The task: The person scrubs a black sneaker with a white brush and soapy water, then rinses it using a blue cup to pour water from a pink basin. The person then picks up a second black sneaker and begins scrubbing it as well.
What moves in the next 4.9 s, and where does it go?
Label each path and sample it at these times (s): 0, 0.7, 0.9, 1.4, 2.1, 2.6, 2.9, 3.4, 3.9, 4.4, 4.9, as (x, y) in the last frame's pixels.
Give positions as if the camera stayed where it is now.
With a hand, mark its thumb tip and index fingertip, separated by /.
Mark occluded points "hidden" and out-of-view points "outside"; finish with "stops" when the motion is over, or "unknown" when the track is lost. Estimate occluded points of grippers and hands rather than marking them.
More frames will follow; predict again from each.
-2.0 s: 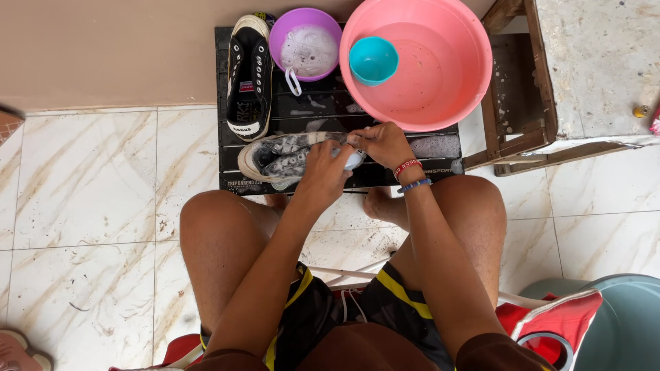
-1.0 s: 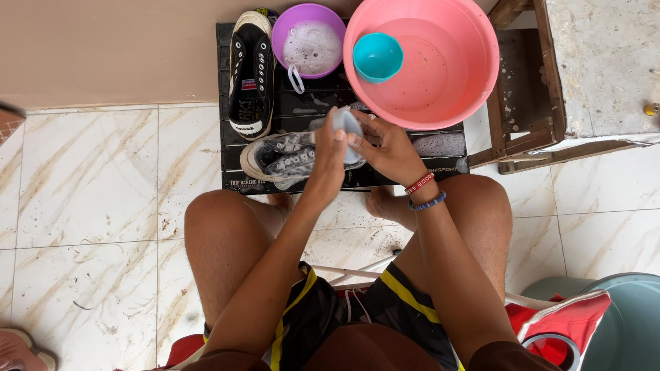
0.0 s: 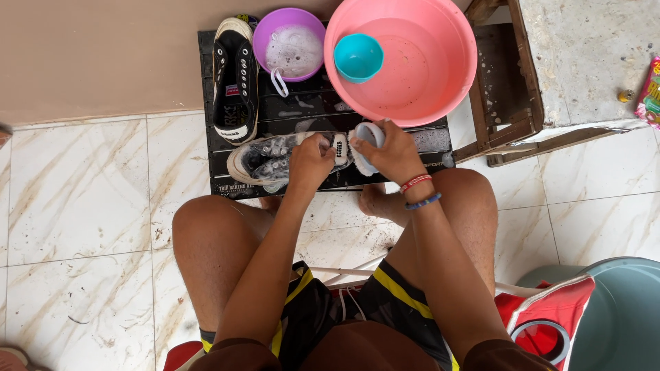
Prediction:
white scrub brush: (366, 147) (346, 140) (344, 150) (347, 143) (342, 141) (341, 143) (351, 149) (340, 152) (335, 160) (360, 146) (356, 152)
left hand: (333, 150)/(329, 146) (326, 149)/(328, 142) (324, 149)/(327, 147) (327, 148)/(329, 134) (339, 161)/(332, 135) (339, 167)/(331, 134) (339, 164)/(333, 131) (339, 165)/(334, 125) (335, 164)/(334, 134) stops
right hand: (354, 141)/(371, 128) (337, 137)/(354, 126) (335, 150)/(353, 136) (337, 144)/(354, 130) (331, 142)/(343, 128) (333, 151)/(337, 129) (349, 158)/(351, 138) (334, 152)/(339, 150) (328, 165)/(333, 167) (353, 145)/(358, 145) (342, 162)/(350, 162)

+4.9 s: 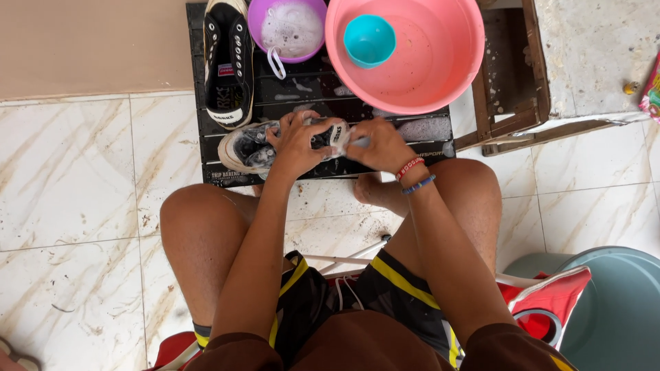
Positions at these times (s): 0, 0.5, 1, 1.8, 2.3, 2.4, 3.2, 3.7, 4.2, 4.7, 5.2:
white scrub brush: (358, 139) (351, 142) (352, 132) (336, 141) (342, 129) (348, 129) (351, 127) (338, 133) (348, 125) (353, 132) (342, 137)
right hand: (343, 149)/(351, 149) (337, 149)/(347, 152) (344, 132)/(349, 127) (327, 144)/(329, 145) (336, 116)/(341, 122) (342, 123)/(348, 129) (348, 119)/(351, 121) (335, 125)/(335, 127) (340, 114)/(344, 114) (348, 120)/(349, 122) (338, 125)/(340, 131)

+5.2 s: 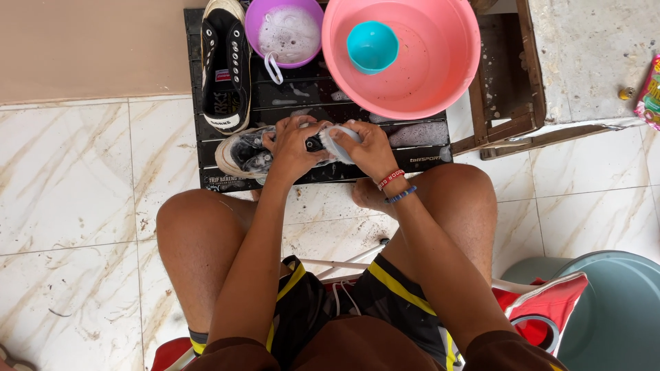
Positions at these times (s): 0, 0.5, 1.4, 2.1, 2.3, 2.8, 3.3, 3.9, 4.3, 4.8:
soapy black sneaker: (279, 150) (279, 150) (280, 151) (282, 150) (284, 150) (285, 151) (284, 151) (294, 149) (300, 149) (302, 149)
white scrub brush: (338, 142) (343, 129) (341, 130) (360, 108) (361, 108) (359, 108) (319, 113) (245, 156) (238, 152) (245, 144)
left hand: (335, 153)/(329, 118) (338, 152)/(325, 120) (336, 155)/(323, 126) (342, 153)/(337, 146) (338, 150)/(339, 138) (344, 153)/(338, 124) (339, 186)/(310, 127) (360, 182)/(327, 148) (364, 194)/(343, 165) (362, 202)/(342, 162)
right hand: (334, 130)/(336, 136) (336, 119)/(339, 123) (338, 114)/(338, 121) (371, 89)/(365, 110) (372, 87)/(367, 109) (371, 90)/(366, 106) (317, 114)/(318, 106) (238, 166)/(236, 162) (229, 159)/(231, 153) (233, 158)/(234, 152)

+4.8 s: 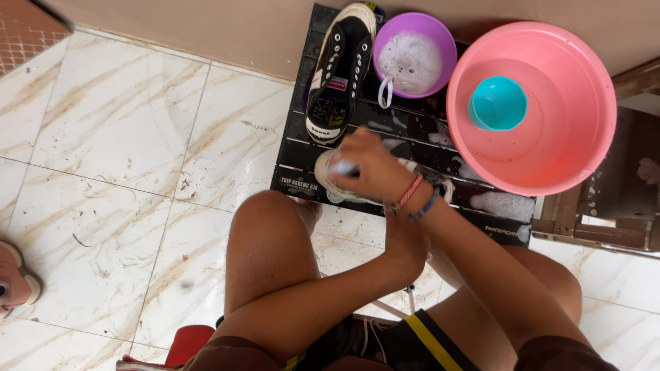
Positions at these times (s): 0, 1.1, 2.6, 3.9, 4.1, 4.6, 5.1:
soapy black sneaker: (383, 181) (381, 175) (382, 183) (386, 179) (385, 179) (388, 183) (403, 183)
white scrub brush: (344, 168) (400, 50) (335, 177) (350, 162) (362, 147) (361, 163) (383, 160)
left hand: (428, 257)/(420, 209) (438, 240)/(430, 172) (416, 240)/(426, 193) (434, 223)/(419, 192) (382, 237)/(373, 228) (323, 183)/(315, 165) (346, 169)/(333, 152)
right hand: (328, 177)/(330, 171) (394, 41)/(403, 40) (324, 182)/(331, 179) (336, 169)/(345, 168) (349, 150)/(355, 145) (350, 171)/(354, 164) (370, 168)/(377, 159)

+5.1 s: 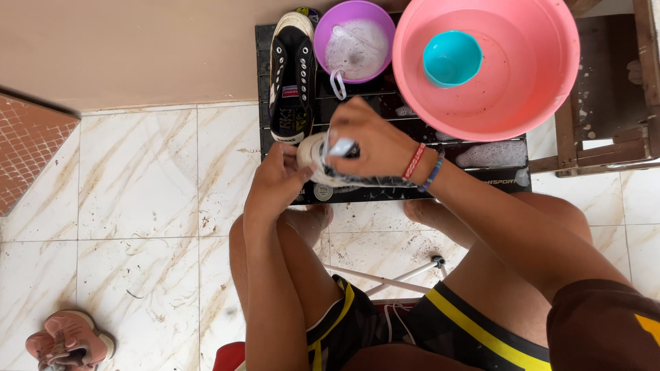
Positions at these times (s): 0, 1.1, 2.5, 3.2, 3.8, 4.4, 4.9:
soapy black sneaker: (366, 165) (380, 148) (383, 152) (381, 151) (383, 151) (386, 150) (355, 134)
white scrub brush: (339, 149) (355, 126) (366, 113) (360, 117) (357, 137) (388, 88) (386, 93)
left hand: (313, 168)/(300, 155) (317, 124)/(316, 114) (320, 131)/(316, 123) (318, 128)/(315, 122) (319, 130)/(315, 124) (324, 132)/(318, 125) (318, 117)/(288, 104)
right hand: (330, 160)/(334, 151) (339, 142)/(353, 121) (353, 128)/(364, 106) (350, 132)/(360, 115) (347, 155)/(358, 138) (377, 94)/(390, 88) (383, 77)/(391, 86)

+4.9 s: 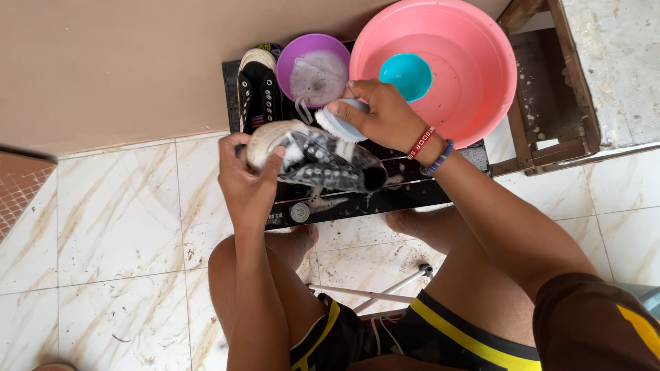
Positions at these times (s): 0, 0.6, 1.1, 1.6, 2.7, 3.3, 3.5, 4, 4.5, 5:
soapy black sneaker: (316, 160) (307, 155) (309, 158) (321, 161) (330, 175) (332, 167) (329, 174) (329, 176) (330, 168) (307, 158)
white scrub brush: (342, 120) (337, 141) (317, 145) (331, 127) (330, 160) (341, 127) (334, 147) (332, 163) (346, 123) (329, 135)
left hand: (280, 148)/(252, 138) (268, 141)/(246, 128) (280, 146)/(261, 129) (297, 155)/(280, 135) (323, 163)/(309, 148) (323, 168)/(305, 148) (325, 163)/(312, 149) (330, 167)/(315, 150) (329, 164)/(309, 142) (331, 161)/(301, 144)
right hand: (337, 106)/(346, 113) (328, 147)/(341, 146) (309, 144)/(312, 144) (315, 126)/(322, 122) (304, 160)/(324, 157) (326, 125)/(341, 124) (312, 149)/(328, 148) (308, 168)/(325, 161) (331, 110)/(347, 117) (314, 134)/(327, 129)

